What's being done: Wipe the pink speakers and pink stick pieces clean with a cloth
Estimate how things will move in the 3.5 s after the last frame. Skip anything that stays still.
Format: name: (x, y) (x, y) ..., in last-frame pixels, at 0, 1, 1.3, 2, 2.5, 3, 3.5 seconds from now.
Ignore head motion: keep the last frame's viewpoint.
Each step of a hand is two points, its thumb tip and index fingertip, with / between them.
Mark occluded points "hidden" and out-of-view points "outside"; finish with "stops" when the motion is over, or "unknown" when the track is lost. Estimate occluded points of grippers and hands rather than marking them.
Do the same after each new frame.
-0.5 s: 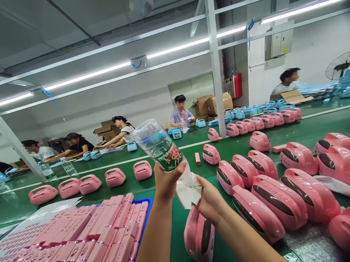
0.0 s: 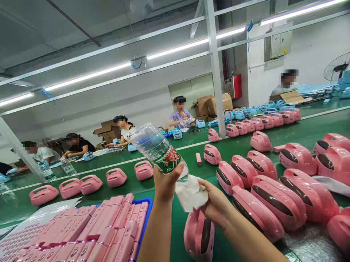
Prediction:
clear water bottle with green label: (159, 150) (199, 170) (202, 172) (197, 171) stops
white cloth: (191, 194) hidden hidden (215, 206) (195, 220) (195, 211) (194, 220)
pink speaker with handle: (199, 234) (197, 230) (191, 227) (187, 225) (180, 221) stops
left hand: (182, 163)/(178, 159) (204, 233)/(197, 196) (193, 224)/(190, 195) (188, 207)/(190, 195) (183, 203)/(187, 194) (185, 204)/(188, 194) (181, 203)/(187, 197)
right hand: (194, 178)/(189, 176) (200, 146)/(202, 146) (196, 151)/(199, 151) (204, 184)/(207, 189) (194, 244)/(185, 217) (197, 250)/(190, 215) (197, 242)/(186, 217)

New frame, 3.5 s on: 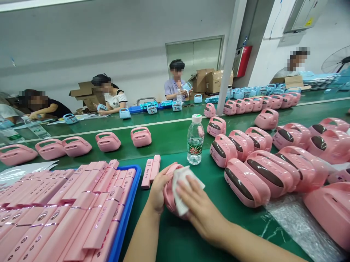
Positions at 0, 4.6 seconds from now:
white cloth: (185, 188) (194, 189)
pink speaker with handle: (175, 192) (197, 129)
left hand: (173, 172)/(179, 166) (180, 223)/(169, 206)
right hand: (186, 207)/(177, 185) (200, 209)/(185, 189)

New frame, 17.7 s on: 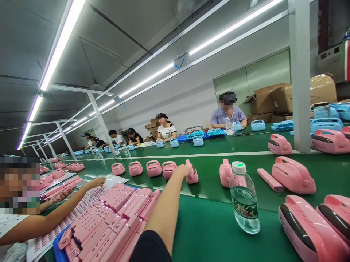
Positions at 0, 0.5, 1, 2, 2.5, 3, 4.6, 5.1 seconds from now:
pink speaker with handle: (169, 170) (169, 170) (169, 170) (169, 170) (169, 170) (169, 170) (169, 170) (183, 170)
pink stick piece: hidden hidden (180, 210) outside outside hidden hidden (224, 178)

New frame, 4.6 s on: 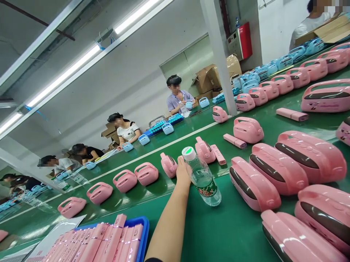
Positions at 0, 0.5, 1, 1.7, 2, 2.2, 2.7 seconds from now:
pink speaker with handle: (147, 174) (151, 173) (158, 211) outside outside outside outside

